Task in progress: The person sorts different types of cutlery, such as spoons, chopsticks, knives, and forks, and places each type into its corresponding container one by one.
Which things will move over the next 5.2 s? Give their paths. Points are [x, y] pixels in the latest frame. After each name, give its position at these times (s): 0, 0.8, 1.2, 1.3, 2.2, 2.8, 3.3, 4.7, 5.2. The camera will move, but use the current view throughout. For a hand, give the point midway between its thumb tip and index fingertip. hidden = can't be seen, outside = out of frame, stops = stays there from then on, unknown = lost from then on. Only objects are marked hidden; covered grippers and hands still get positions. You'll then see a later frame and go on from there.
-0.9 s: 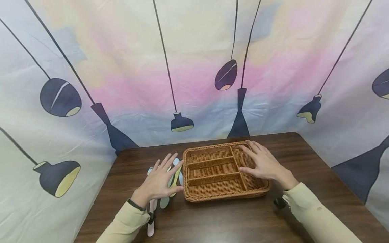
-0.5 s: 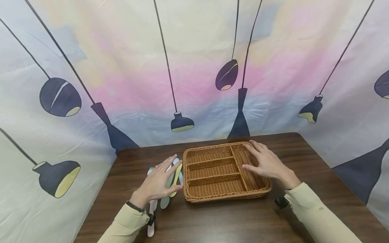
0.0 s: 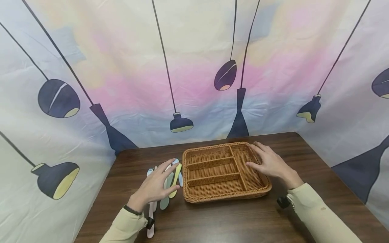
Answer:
left hand: [175, 176] [171, 179] [169, 180] [169, 181] [161, 184] [159, 185] [153, 188] [139, 189] [137, 189]
right hand: [244, 154] [249, 155] [249, 155] [250, 155] [253, 158] stops

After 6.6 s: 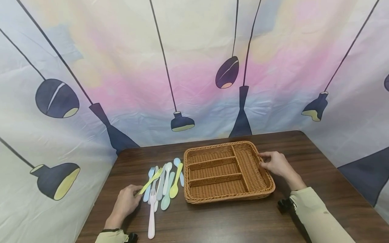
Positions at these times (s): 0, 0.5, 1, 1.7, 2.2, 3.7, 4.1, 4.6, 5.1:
yellow plastic fork: [151, 181] [150, 178] [155, 174] [163, 173] [174, 169] [197, 170] [204, 174] [208, 178] [211, 181]
left hand: [135, 193] [135, 189] [139, 184] [148, 181] [158, 177] [182, 175] [188, 178] [192, 182] [195, 185]

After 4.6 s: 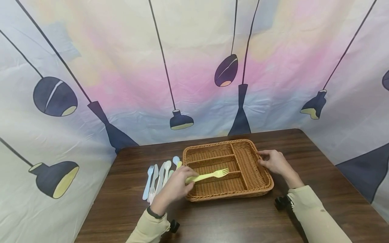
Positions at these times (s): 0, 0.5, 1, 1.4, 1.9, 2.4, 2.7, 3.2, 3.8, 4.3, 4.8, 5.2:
yellow plastic fork: [207, 176] [210, 179] [213, 191] stops
left hand: [192, 180] [195, 183] [196, 184] [196, 184] [189, 180] [179, 178] [172, 179] [160, 178] [146, 178] [141, 178] [139, 181] [140, 182]

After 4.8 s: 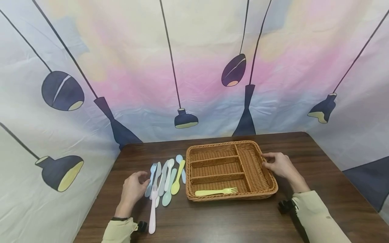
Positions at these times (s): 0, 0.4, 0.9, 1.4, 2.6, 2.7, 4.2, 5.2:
light blue plastic fork: [151, 182] [151, 182] [151, 182] [152, 178] [150, 177] [151, 177] [162, 162] [187, 160]
left hand: [142, 178] [143, 179] [142, 181] [142, 183] [143, 184] [143, 185] [152, 171] [176, 166]

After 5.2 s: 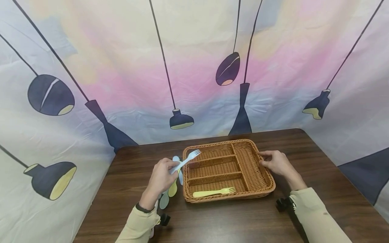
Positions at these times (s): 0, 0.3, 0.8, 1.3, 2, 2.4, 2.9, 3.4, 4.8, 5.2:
light blue plastic fork: [184, 163] [192, 162] [201, 163] [207, 167] [213, 171] [216, 173] [218, 194] stops
left hand: [173, 168] [181, 168] [189, 168] [195, 172] [199, 176] [201, 178] [206, 180] [206, 179] [173, 178] [164, 179]

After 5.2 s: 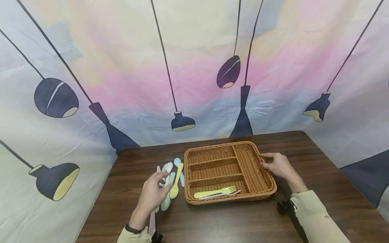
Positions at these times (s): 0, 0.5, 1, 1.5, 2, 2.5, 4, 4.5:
pale pink plastic fork: [152, 220] [152, 220] [152, 220] [152, 220] [152, 220] [153, 214] [154, 199] [156, 192]
left hand: [165, 180] [160, 183] [155, 186] [153, 187] [149, 193] [149, 196] [150, 196] [153, 191]

